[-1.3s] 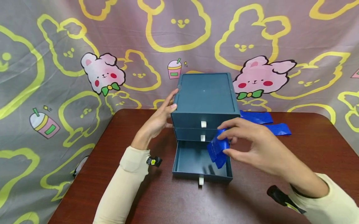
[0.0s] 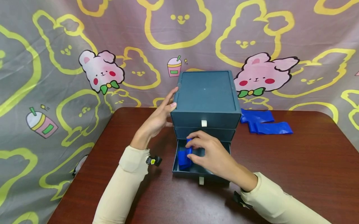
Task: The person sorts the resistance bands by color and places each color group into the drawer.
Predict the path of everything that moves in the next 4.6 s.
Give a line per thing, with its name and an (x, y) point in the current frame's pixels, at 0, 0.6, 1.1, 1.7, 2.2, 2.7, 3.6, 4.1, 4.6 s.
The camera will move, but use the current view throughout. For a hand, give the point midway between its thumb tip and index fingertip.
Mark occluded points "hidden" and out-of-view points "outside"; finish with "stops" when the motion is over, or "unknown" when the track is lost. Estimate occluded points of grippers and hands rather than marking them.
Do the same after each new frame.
blue resistance band: (185, 157) (202, 163) (206, 161) stops
right hand: (186, 153) (215, 162) (235, 154) (277, 126) (291, 123) (287, 124) (284, 124) (283, 119) (281, 120)

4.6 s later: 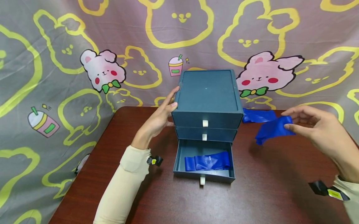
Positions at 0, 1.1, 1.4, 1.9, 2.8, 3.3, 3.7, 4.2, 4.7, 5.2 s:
blue resistance band: (274, 129) (198, 157) (188, 155) (188, 158) (206, 162) stops
right hand: (284, 120) (199, 146) (186, 147) (190, 151) (220, 152) (247, 135) (268, 117) (275, 110) (277, 112) (271, 112)

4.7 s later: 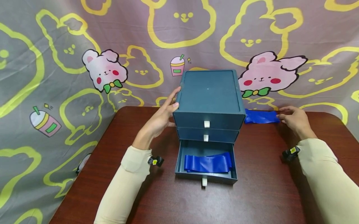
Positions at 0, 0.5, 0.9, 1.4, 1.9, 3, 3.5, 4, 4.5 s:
blue resistance band: (263, 117) (262, 116) (261, 116) (261, 116) (261, 115) (249, 143) (213, 157) (189, 157) (186, 157)
right hand: (279, 113) (273, 112) (272, 111) (273, 110) (271, 106) (257, 130) (211, 143) (188, 145) (188, 146)

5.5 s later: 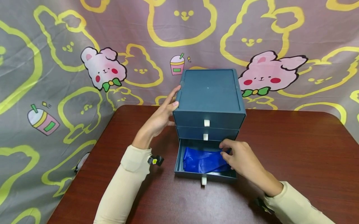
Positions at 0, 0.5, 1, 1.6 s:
right hand: (220, 152) (223, 161) (210, 181) (202, 185)

